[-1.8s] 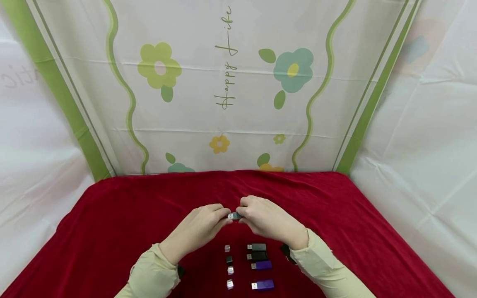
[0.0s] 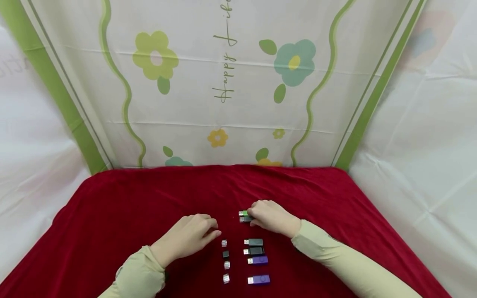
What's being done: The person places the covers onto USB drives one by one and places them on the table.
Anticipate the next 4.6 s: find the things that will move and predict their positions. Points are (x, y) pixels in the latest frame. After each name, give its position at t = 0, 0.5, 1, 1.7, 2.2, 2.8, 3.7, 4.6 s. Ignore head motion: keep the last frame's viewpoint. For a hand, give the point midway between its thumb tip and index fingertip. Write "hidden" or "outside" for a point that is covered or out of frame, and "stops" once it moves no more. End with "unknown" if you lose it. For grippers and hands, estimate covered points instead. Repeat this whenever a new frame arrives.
gray USB drive: (254, 242) (254, 242) (252, 243) (251, 239) (250, 223) stops
left hand: (217, 236) (219, 236) (219, 239) (218, 242) (220, 243) (217, 241) (221, 246) (223, 245)
right hand: (254, 226) (258, 236) (256, 247) (257, 243) (253, 229) (253, 228) (249, 227) (249, 227)

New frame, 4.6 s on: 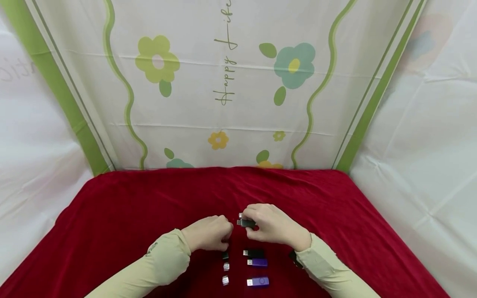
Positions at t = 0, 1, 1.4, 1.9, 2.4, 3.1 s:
clear USB cap: hidden (213, 229) (217, 226) (220, 223) (221, 220) (224, 219)
left hand: (222, 246) (216, 239) (218, 238) (221, 230) (223, 225) (225, 225)

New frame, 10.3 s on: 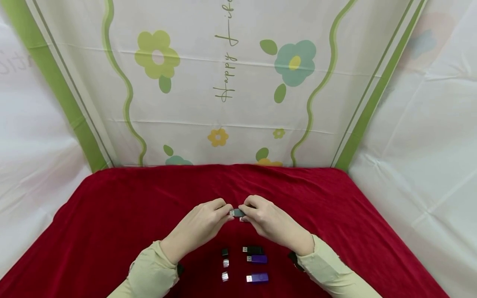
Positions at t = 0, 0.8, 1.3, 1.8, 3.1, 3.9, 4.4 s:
gray USB drive: (238, 213) (239, 214) (239, 214) (240, 214) (248, 221) stops
clear USB cap: (232, 213) (232, 214) (231, 213) (231, 213) (242, 222) stops
left hand: (230, 220) (231, 221) (230, 219) (230, 218) (227, 228) stops
right hand: (241, 218) (242, 220) (241, 222) (242, 222) (254, 227) stops

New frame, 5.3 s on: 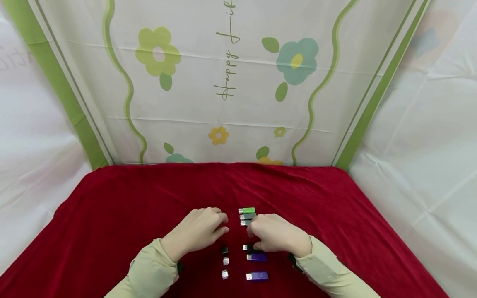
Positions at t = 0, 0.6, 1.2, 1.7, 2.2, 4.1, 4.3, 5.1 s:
black USB drive: (251, 248) (251, 248) (251, 245) (251, 244) (252, 240) (259, 225) stops
left hand: (225, 230) (225, 231) (225, 232) (225, 232) (224, 233) (222, 256) stops
right hand: (255, 246) (257, 250) (258, 249) (259, 248) (260, 244) (265, 231) stops

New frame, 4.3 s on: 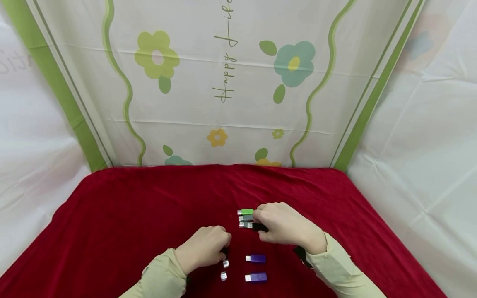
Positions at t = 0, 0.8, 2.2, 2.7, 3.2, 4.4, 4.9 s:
black USB cap: (224, 251) (226, 251) (227, 241) (229, 233) (231, 226) (236, 228) (237, 228)
left hand: (221, 257) (221, 257) (226, 248) (228, 238) (230, 230) (239, 231) (238, 232)

